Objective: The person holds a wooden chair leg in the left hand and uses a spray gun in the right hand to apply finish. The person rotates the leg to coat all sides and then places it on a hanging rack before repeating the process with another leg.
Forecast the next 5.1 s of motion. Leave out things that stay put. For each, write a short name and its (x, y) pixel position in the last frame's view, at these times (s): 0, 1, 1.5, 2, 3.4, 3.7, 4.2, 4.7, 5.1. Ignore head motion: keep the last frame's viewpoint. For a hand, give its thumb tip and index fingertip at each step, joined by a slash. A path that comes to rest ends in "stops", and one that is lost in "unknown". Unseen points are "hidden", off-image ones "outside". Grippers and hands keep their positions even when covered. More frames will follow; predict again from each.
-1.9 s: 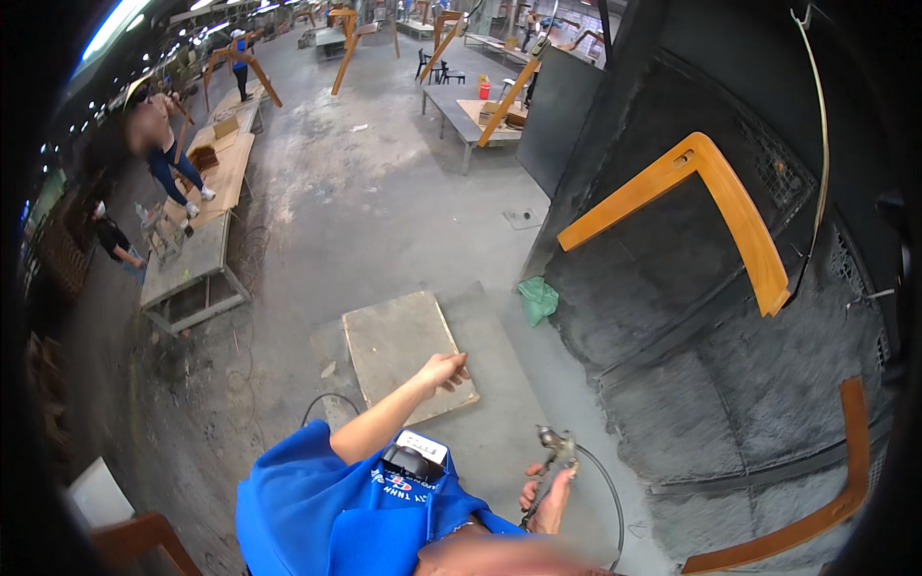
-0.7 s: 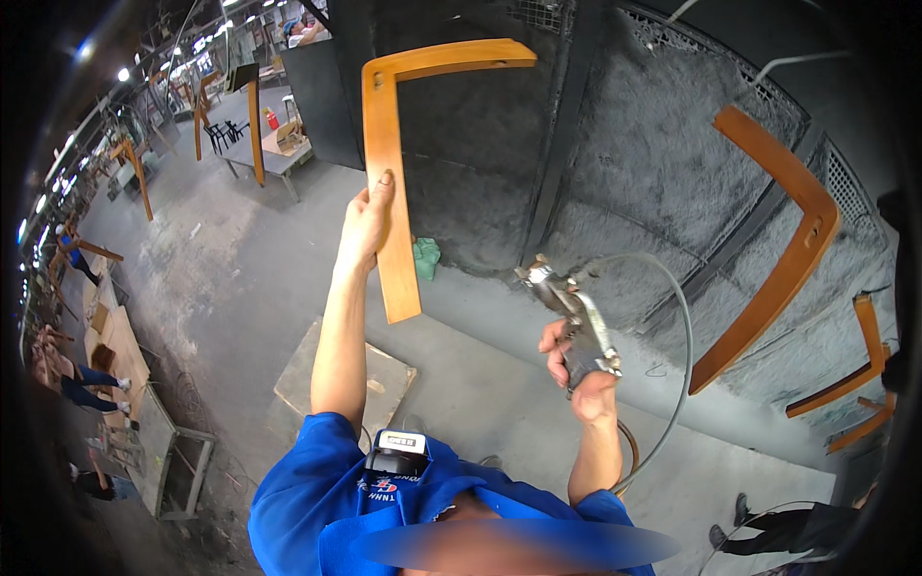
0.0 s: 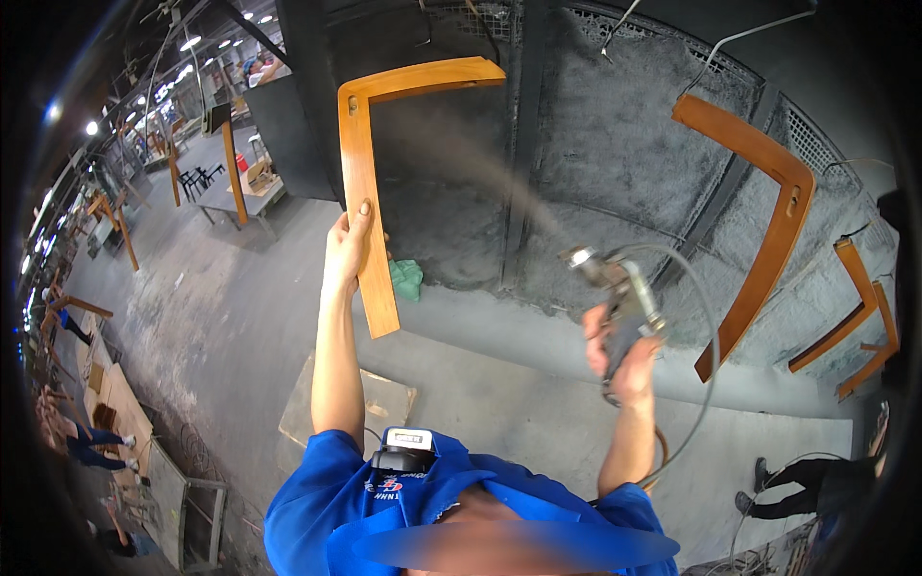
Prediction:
metal spray gun: (625, 300) (792, 95) (736, 317) (729, 342) (564, 377) (555, 388) (628, 388) (696, 365) (740, 389)
L-shaped wooden chair leg: (356, 118) (380, 93) (391, 95) (396, 94) (430, 94) (430, 94) (443, 90) (449, 89) (451, 87)
left hand: (367, 204)/(374, 215) (369, 183)/(363, 179) (381, 231)/(384, 226) (375, 248)/(377, 234) (338, 235)/(352, 232) (345, 235)/(366, 237) (391, 220)/(402, 221) (399, 179)/(421, 183) (398, 173)/(429, 192)

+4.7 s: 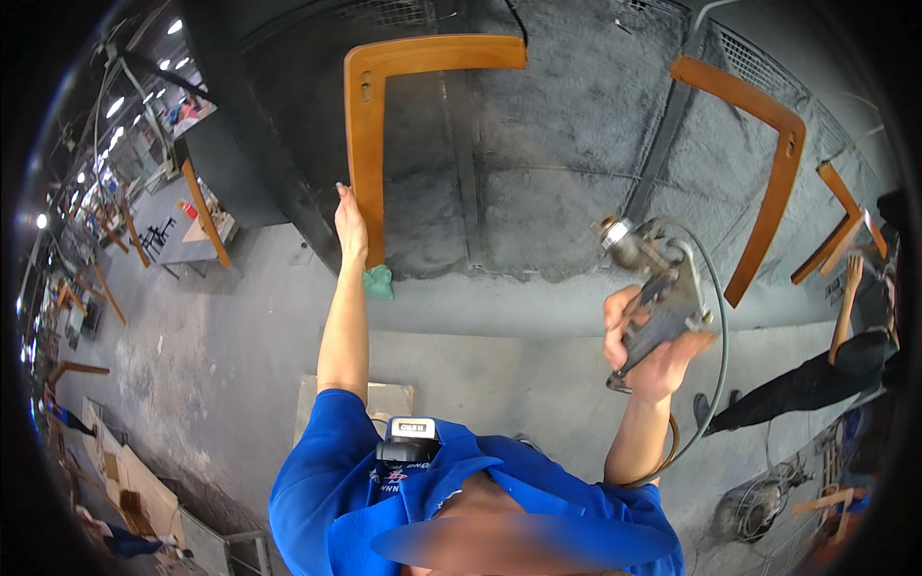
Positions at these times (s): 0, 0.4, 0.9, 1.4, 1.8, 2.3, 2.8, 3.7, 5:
metal spray gun: (663, 288) (718, 303) (669, 334) (636, 351) (631, 364) (648, 320) (631, 352) (604, 374) (710, 356)
L-shaped wooden chair leg: (366, 89) (368, 86) (390, 85) (486, 61) (398, 258) (485, 209) (453, 196) (454, 207) (529, 88)
bent wire hanging hook: (516, 17) (516, 17) (516, 17) (516, 17) hidden hidden hidden hidden (383, 93)
left hand: (339, 187)/(362, 185) (337, 181)/(371, 192) (353, 178)/(384, 190) (486, 30)/(468, 11) (596, 63)/(533, 58) (670, 115)/(631, 92) (629, 85)/(606, 72) (633, 107)/(609, 91) (329, 51)/(297, 19)
right hand: (713, 343)/(629, 295) (753, 342)/(685, 306) (709, 405)/(628, 331) (651, 358)/(630, 321) (659, 342)/(620, 341) (695, 313)/(646, 281) (662, 336)/(624, 331) (625, 351)/(599, 350) (744, 397)/(710, 321)

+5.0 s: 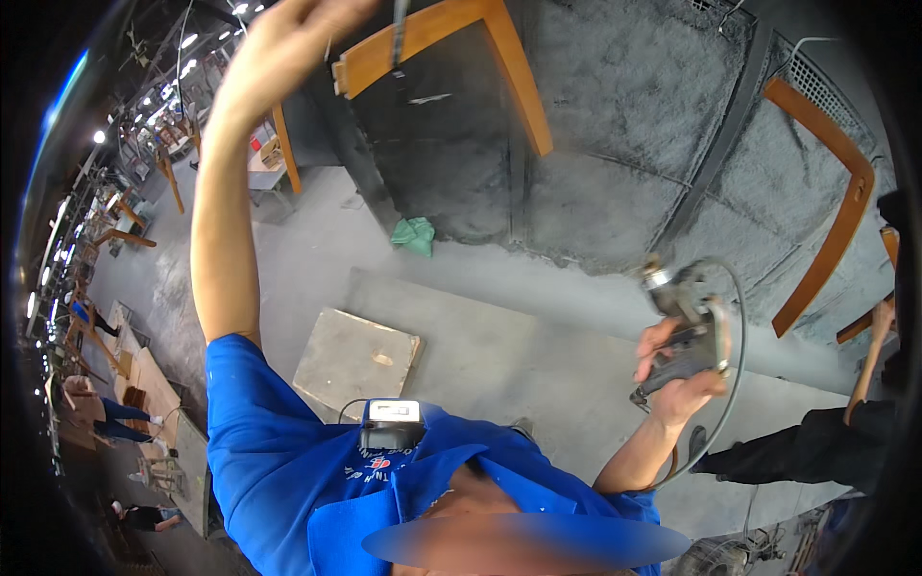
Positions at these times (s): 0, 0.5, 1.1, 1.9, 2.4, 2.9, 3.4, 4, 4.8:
metal spray gun: (687, 328) (691, 339) (650, 365) (670, 416) (701, 416) (674, 427) (672, 425) (710, 471) (814, 446)
L-shaped wooden chair leg: (493, 17) outside (596, 16) (610, 35) (622, 39) (636, 51) (643, 57) (620, 31) (630, 38)
bent wire hanging hook: (399, 32) outside (430, 1) outside outside outside outside outside outside
left hand: outside (433, 5)/outside (424, 35)/(431, 22) (384, 35)/(402, 38) (387, 31)/(402, 33) (379, 24)/(390, 30) (380, 16)/(391, 27) outside/(399, 5) outside
right hand: (718, 390)/(697, 292) (703, 410)/(712, 301) (677, 435)/(688, 324) (707, 421)/(692, 391) (724, 468)/(728, 380) (700, 445)/(699, 401) (697, 448)/(696, 398) (744, 491)/(740, 440) (839, 489)/(852, 402)

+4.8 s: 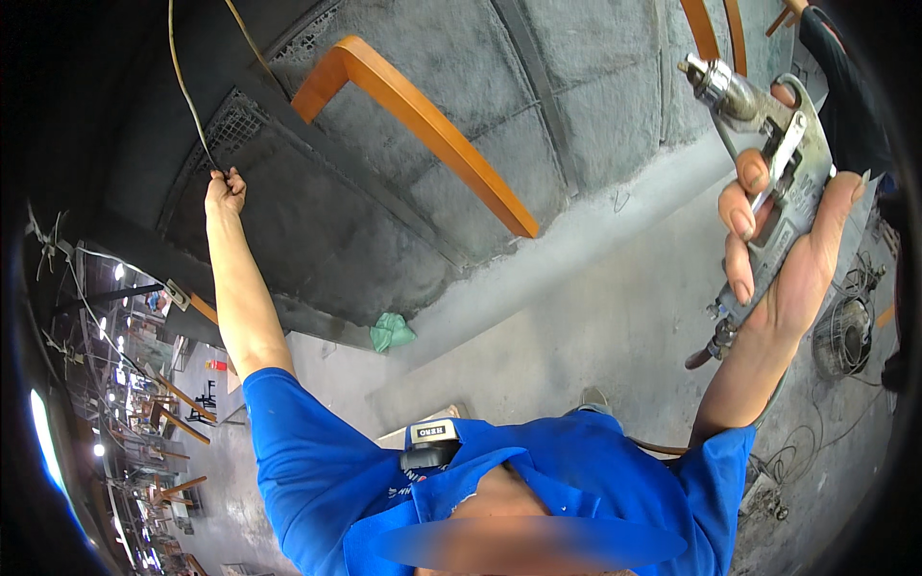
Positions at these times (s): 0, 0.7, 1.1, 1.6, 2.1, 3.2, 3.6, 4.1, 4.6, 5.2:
metal spray gun: (781, 180) (731, 312) (737, 332) (802, 205) (526, 331) (459, 402) (378, 344) (411, 265) (358, 229) (96, 137)
L-shaped wooden chair leg: (363, 63) (360, 56) (360, 57) (406, 44) (403, 24) stops
L-shaped wooden chair leg: (202, 307) (202, 307) (202, 307) (202, 307) (202, 307) (217, 254) (191, 343) (194, 369) (194, 334) (207, 309)
bent wire hanging hook: (184, 89) (190, 97) (191, 100) (211, 95) (198, 61) stops
left hand: (214, 171)/(221, 171) (216, 158)/(217, 161) (214, 156)/(219, 159) (223, 155)/(238, 153) (284, 311)/(287, 298) (272, 316)/(259, 319) (259, 381)/(258, 380) (245, 395)/(257, 390) (267, 375)/(257, 372) (245, 367)/(232, 366)
right hand: (854, 180)/(768, 98) (774, 284)/(726, 264) (774, 317)/(738, 293) (870, 240)/(805, 145) (533, 316)/(517, 284) (443, 391)/(455, 372) (379, 362)/(378, 312) (430, 266)/(400, 229) (339, 221)/(353, 176) unknown

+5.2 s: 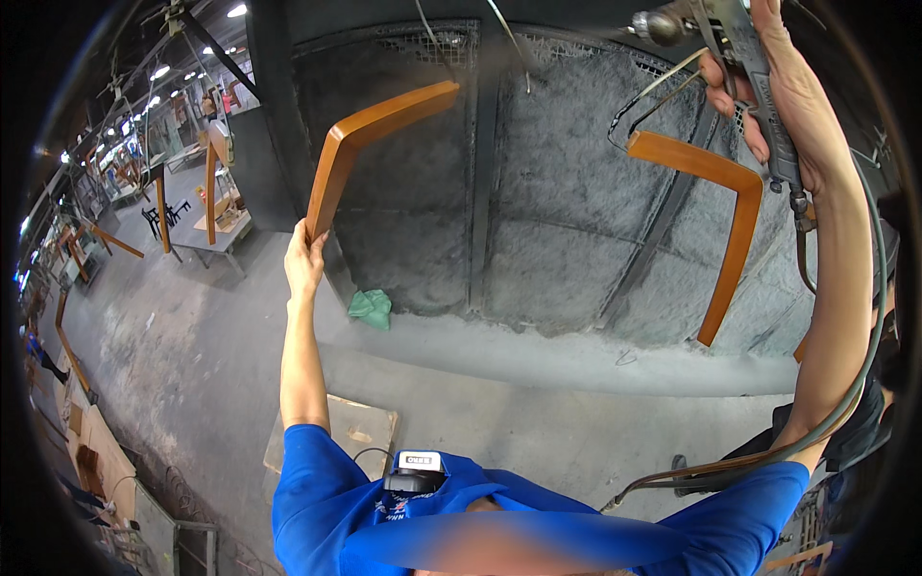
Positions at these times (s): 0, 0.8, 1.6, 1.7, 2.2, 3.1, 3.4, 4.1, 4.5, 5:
metal spray gun: (742, 65) (727, 333) (724, 365) (735, 354) (697, 377) (606, 423) (630, 422) (633, 435) (658, 406) (649, 409)
L-shaped wooden chair leg: (339, 150) (342, 143) (364, 135) (366, 134) (381, 128) (406, 175) (399, 128) (403, 111) (483, 160) (492, 145)
left hand: (320, 233)/(308, 218) (361, 238)/(351, 219) (382, 226)/(371, 207) (383, 226)/(373, 207) (353, 214)/(351, 208) (363, 108)/(374, 122) (390, 96)/(422, 106) (392, 83)/(419, 96) (502, 24)/(538, 74) (601, 94)/(581, 109)
right hand: outside/(709, 17) (776, 359)/(731, 288) (777, 399)/(730, 321) (782, 391)/(737, 317) (746, 430)/(686, 340) (631, 421)/(597, 398) (665, 440)/(617, 400) (661, 439)/(622, 413) (693, 423)/(645, 380) (678, 419)/(642, 387)

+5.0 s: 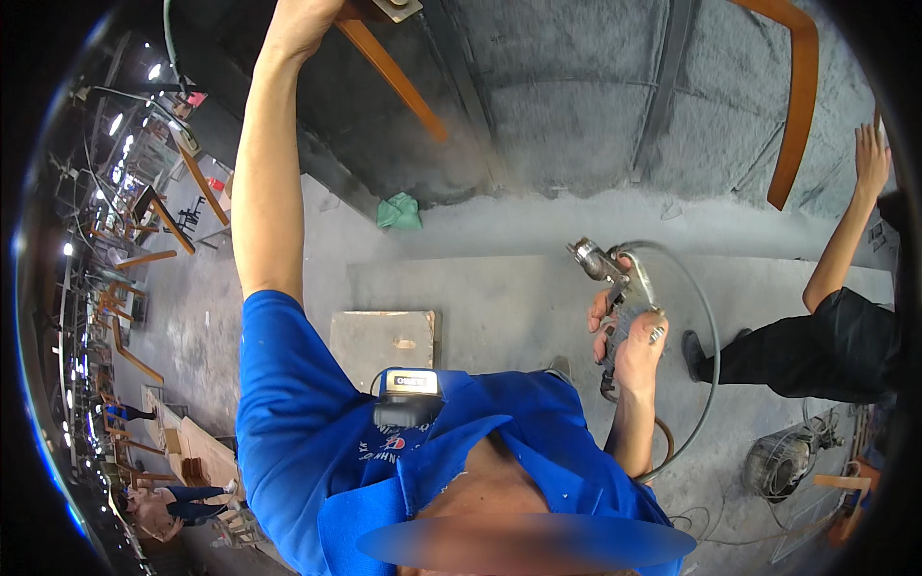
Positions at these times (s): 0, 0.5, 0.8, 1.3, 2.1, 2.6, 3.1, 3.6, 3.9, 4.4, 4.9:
metal spray gun: (622, 295) (613, 307) (669, 297) (684, 326) (693, 334) (712, 329) (683, 346) (658, 374) (719, 363) (655, 368) (727, 416)
L-shaped wooden chair leg: (363, 40) (360, 65) (366, 14) outside outside outside outside outside outside outside outside
bent wire hanging hook: hidden hidden (170, 71) (224, 30) outside outside outside outside outside outside outside
left hand: outside outside (189, 32)/(194, 25) outside outside outside outside outside outside outside outside
right hand: (656, 315)/(620, 263) (655, 333)/(614, 264) (725, 359)/(664, 238) (727, 397)/(690, 269) (740, 408)/(705, 277) (734, 392)/(718, 285) (708, 369)/(690, 311) (693, 465)/(670, 311) (737, 453)/(729, 305) (669, 375)/(658, 334) (751, 471)/(742, 378)

